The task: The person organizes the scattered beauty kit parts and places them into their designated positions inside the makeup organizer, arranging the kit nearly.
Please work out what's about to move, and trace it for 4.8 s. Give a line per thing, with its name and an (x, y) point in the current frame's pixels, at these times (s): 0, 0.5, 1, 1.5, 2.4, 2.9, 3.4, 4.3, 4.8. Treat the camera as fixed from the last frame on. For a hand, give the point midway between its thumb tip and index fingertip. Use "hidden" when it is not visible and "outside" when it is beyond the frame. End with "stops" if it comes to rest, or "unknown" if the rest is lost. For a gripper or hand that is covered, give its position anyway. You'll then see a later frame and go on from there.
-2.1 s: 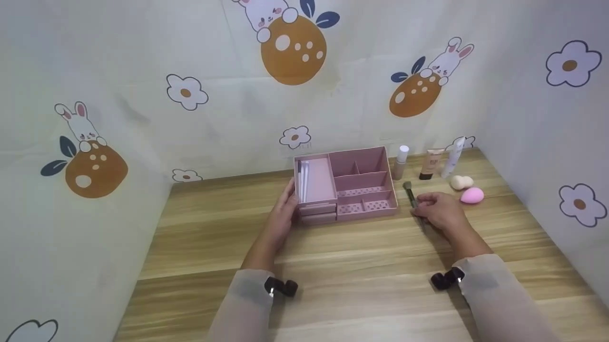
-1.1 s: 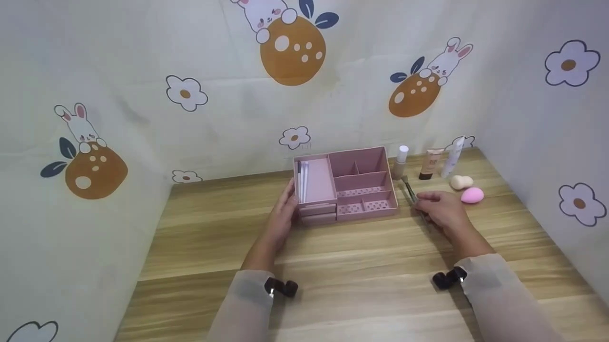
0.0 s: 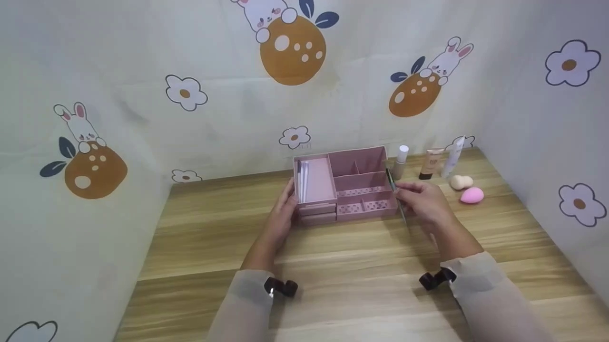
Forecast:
dark green makeup brush: (396, 194) (370, 184) (345, 176) (328, 171) (319, 174) (320, 176) (316, 179) stops
right hand: (391, 191) (365, 184) (341, 178) (323, 173) (314, 174) (315, 175) (315, 175) (320, 188) (321, 193)

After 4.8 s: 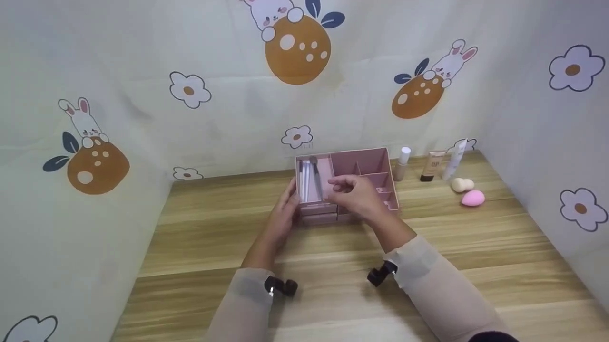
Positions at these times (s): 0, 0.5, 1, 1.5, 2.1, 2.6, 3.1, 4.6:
right hand: (323, 193) (321, 196) (320, 196) (328, 193) (328, 192) (335, 189) (355, 187) (457, 191)

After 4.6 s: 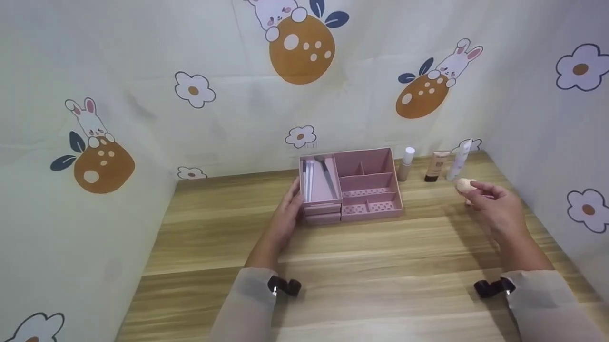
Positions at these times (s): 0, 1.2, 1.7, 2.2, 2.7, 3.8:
pink makeup sponge: hidden (477, 199) (477, 199) (459, 195) (424, 193) (365, 193)
right hand: (461, 191) (478, 194) (472, 198) (457, 192) (424, 191) (366, 196)

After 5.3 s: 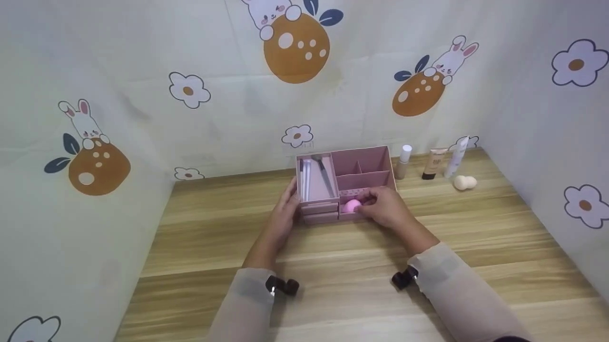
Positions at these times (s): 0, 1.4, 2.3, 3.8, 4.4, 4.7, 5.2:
beige makeup sponge: (464, 182) (464, 182) (464, 182) (463, 182) (461, 183) (453, 182) (439, 182)
right hand: (353, 209) (412, 191) (452, 189) (463, 182) (457, 185) (450, 185) (438, 183)

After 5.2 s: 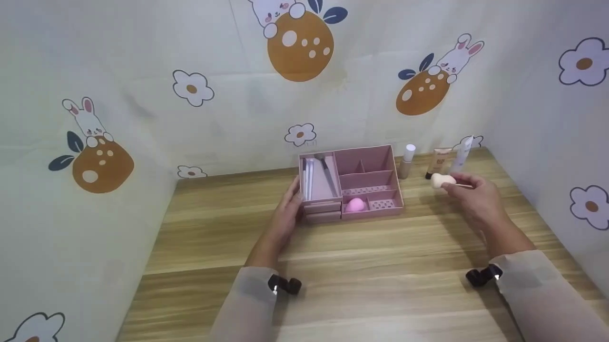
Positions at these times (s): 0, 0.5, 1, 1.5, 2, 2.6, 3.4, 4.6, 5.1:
beige makeup sponge: (442, 181) (425, 183) (408, 185) (394, 188) (388, 191) (384, 197) stops
right hand: (441, 183) (425, 185) (408, 187) (393, 192) (387, 195) (382, 200) (379, 202) (399, 192) (427, 178)

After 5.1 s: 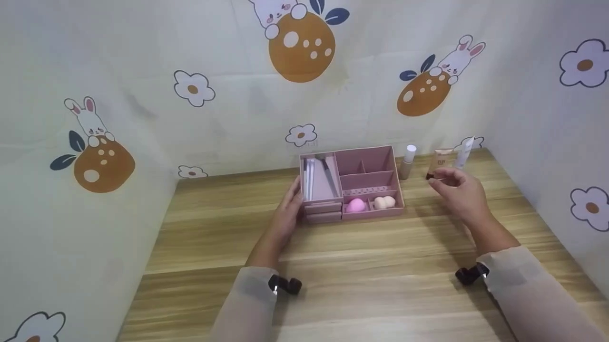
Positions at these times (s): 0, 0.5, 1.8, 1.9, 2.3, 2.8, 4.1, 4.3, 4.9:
white cosmetic tube: (462, 156) (462, 156) (460, 159) (459, 159) (459, 161) (459, 165) (397, 158) (384, 156) (358, 152)
right hand: (428, 179) (463, 155) (461, 144) (461, 144) (463, 146) (462, 148) (399, 143) (388, 141) (359, 138)

